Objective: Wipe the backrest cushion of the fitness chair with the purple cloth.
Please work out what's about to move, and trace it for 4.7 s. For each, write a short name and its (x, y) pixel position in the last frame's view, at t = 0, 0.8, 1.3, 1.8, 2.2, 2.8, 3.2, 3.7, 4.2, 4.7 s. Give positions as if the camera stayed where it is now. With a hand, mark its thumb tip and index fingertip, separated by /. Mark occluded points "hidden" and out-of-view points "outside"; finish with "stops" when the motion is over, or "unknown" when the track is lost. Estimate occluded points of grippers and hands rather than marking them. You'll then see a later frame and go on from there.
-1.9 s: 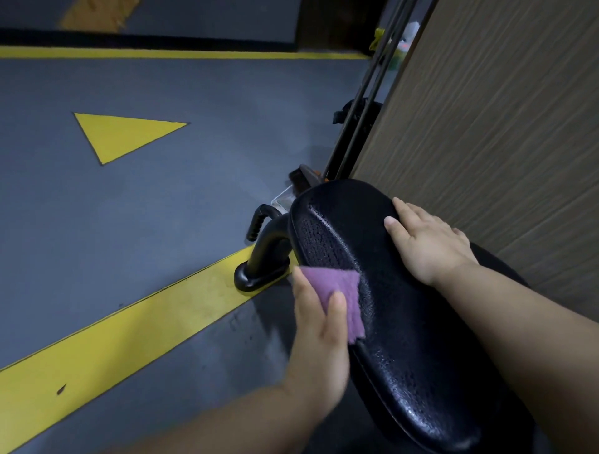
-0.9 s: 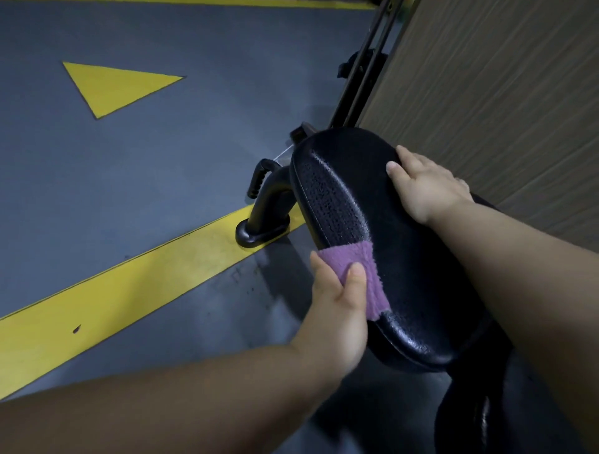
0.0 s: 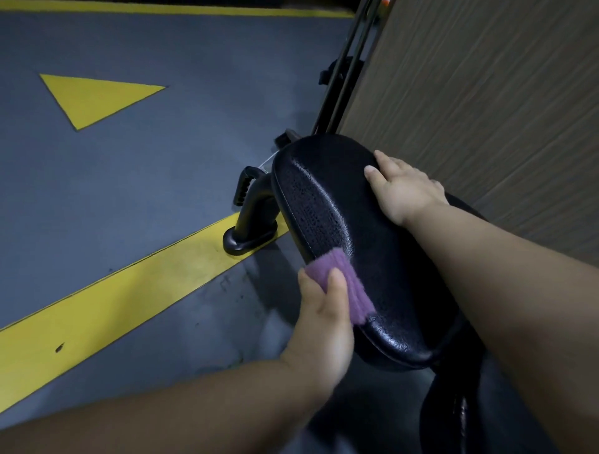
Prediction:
purple cloth: (342, 283) (346, 297) (333, 302) (338, 302) (319, 275) (408, 352) (446, 321) (479, 274) (452, 319) (479, 255)
left hand: (330, 266)/(312, 256) (359, 262)/(336, 274) (276, 228)/(352, 279) (289, 225)/(335, 283) (294, 224)/(300, 258) (385, 229)/(392, 206) stops
right hand: (369, 166)/(378, 150) (365, 173)/(372, 153) (308, 294)/(321, 226) (345, 277)/(350, 268) (309, 314)/(338, 240) (380, 385)/(415, 265) (437, 387)/(416, 239) (480, 326)/(454, 209) (447, 393)/(424, 238) (450, 256)/(475, 198)

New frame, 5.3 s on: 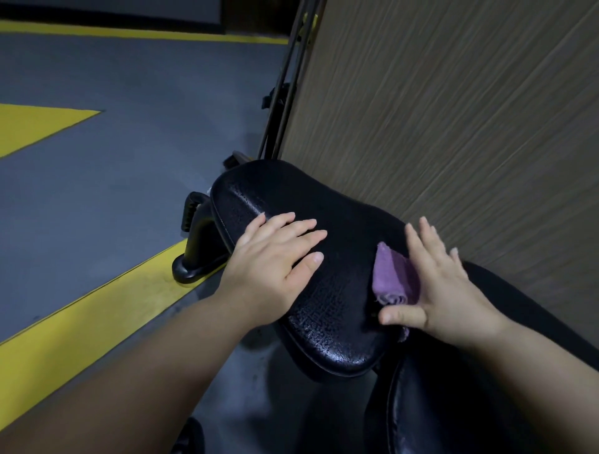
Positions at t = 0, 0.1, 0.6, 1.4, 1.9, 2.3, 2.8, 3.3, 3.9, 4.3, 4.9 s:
purple cloth: (395, 278) (384, 276) (392, 227) (350, 242) (325, 260) (319, 240) (333, 205) (305, 207) (254, 218) (259, 175) (263, 157)
left hand: (318, 249)/(326, 227) (318, 248)/(326, 226) (315, 248)/(323, 227) (307, 241)/(317, 229) (298, 239)/(308, 223) (287, 243)/(292, 214) (278, 246)/(276, 210) (267, 251)/(256, 213) (262, 256)/(236, 215) (260, 261)/(239, 219) (260, 262)/(234, 220)
right hand: (381, 320)/(405, 219) (382, 308)/(394, 239) (393, 229)/(391, 207) (354, 265)/(348, 224) (320, 294)/(315, 243) (322, 265)/(315, 219) (330, 219)/(336, 191) (309, 221)/(305, 190) (274, 235)/(245, 200) (269, 186)/(253, 159) (262, 154)/(260, 147)

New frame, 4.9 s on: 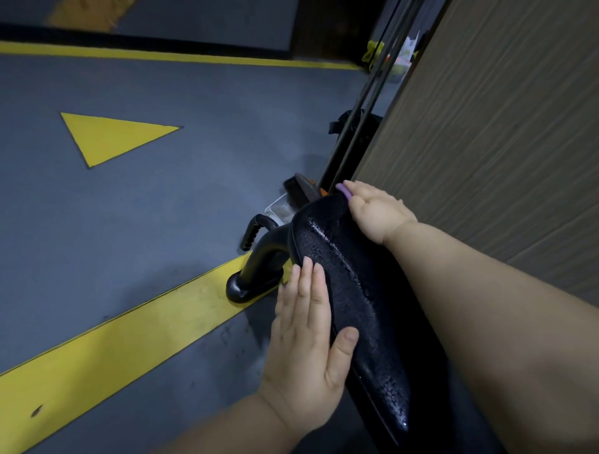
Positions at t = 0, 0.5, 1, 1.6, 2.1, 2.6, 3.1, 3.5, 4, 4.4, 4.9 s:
purple cloth: (344, 192) (343, 274) (475, 260) outside outside (596, 342) outside outside outside outside outside
left hand: (350, 320)/(319, 263) (334, 311)/(295, 254) (432, 320)/(395, 282) (517, 387)/(458, 308) outside/(564, 373) (598, 453)/(557, 369) outside/(553, 372) outside/(551, 373) (576, 445)/(546, 372) (588, 451)/(545, 374) outside
right hand: (346, 189)/(341, 180) (365, 322)/(327, 275) (470, 261)/(468, 247) outside outside/(568, 400) outside/(591, 328) outside outside outside outside unknown

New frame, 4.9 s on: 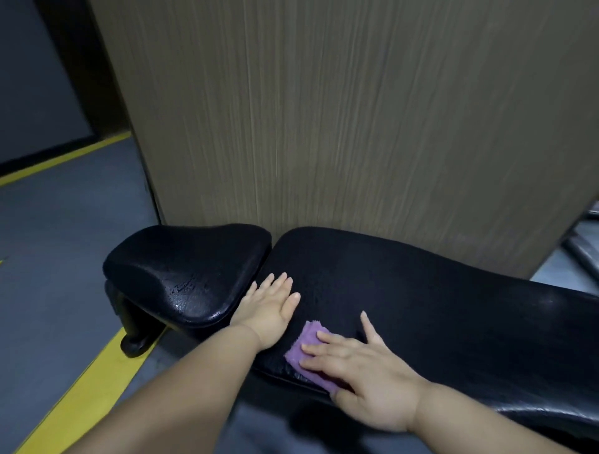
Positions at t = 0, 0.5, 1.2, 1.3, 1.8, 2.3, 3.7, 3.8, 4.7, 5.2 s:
purple cloth: (312, 353) (333, 319) (358, 236) (357, 234) (361, 298) (393, 364) (421, 263) (426, 277) (471, 321) (468, 275)
left hand: (293, 293)/(290, 274) (300, 282)/(294, 264) (310, 274)/(302, 252) (310, 274)/(301, 251) (307, 272)/(300, 252) (341, 305)/(327, 282) (373, 289)/(362, 265) stops
right hand: (330, 383)/(298, 355) (316, 328)/(308, 303) (346, 235)/(344, 224) (347, 232)/(347, 223) (343, 306)/(336, 278) (372, 380)/(352, 337) (402, 260)/(400, 244) (406, 278)/(402, 258) (450, 321)/(438, 293) (446, 271)/(443, 254)

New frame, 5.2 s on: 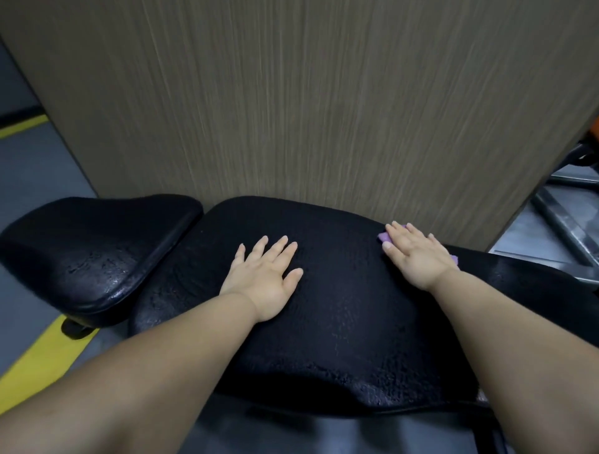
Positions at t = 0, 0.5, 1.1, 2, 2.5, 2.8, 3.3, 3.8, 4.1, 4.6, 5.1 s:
purple cloth: (412, 247) (429, 306) (469, 325) (493, 285) (577, 376) (575, 345) (533, 269) (556, 284) outside (583, 306) (545, 279)
left hand: (297, 265)/(293, 238) (297, 266)/(291, 239) (385, 300)/(363, 262) (402, 295)/(384, 256) (455, 324)/(431, 280) (492, 339)/(464, 289) (514, 328)/(490, 282) stops
right hand: (387, 243)/(388, 224) (394, 308)/(398, 271) (436, 321)/(432, 284) (462, 282)/(464, 256) (580, 403)/(517, 325) (552, 351)/(519, 301) (524, 273)/(522, 252) (548, 291)/(550, 267) outside (571, 316)/(574, 286) (517, 276)/(519, 250)

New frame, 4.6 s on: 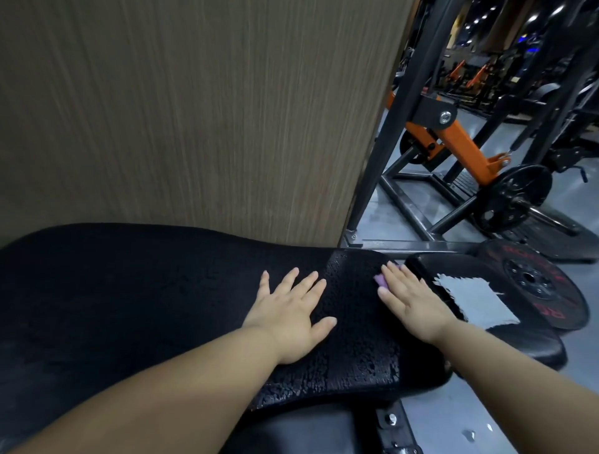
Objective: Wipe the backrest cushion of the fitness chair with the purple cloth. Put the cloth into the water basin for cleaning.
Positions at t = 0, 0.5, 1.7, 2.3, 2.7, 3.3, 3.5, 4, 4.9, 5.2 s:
purple cloth: (387, 280) (364, 263) (466, 277) (466, 265) (473, 273) (482, 283) (480, 288) (491, 284) hidden hidden
light blue frayed cloth: (476, 301) (476, 301) (449, 289) (472, 283) (506, 304) (499, 294) (499, 300) (506, 292) (440, 256) (457, 257)
left hand: (333, 315)/(323, 276) (332, 313)/(322, 273) (411, 323)/(398, 283) (413, 321)/(399, 282) (421, 323)/(400, 281) (421, 323)/(402, 280) (421, 322)/(403, 279) (420, 323)/(401, 280) (413, 321)/(402, 279) (414, 321)/(403, 279)
right hand: (379, 290)/(383, 264) (343, 265)/(346, 241) (454, 281)/(459, 291) (477, 277)/(471, 282) (502, 298)/(522, 277) (482, 299)/(484, 282) (478, 308)/(479, 293) (498, 297)/(498, 280) (409, 252)/(405, 242) (427, 247)/(424, 241)

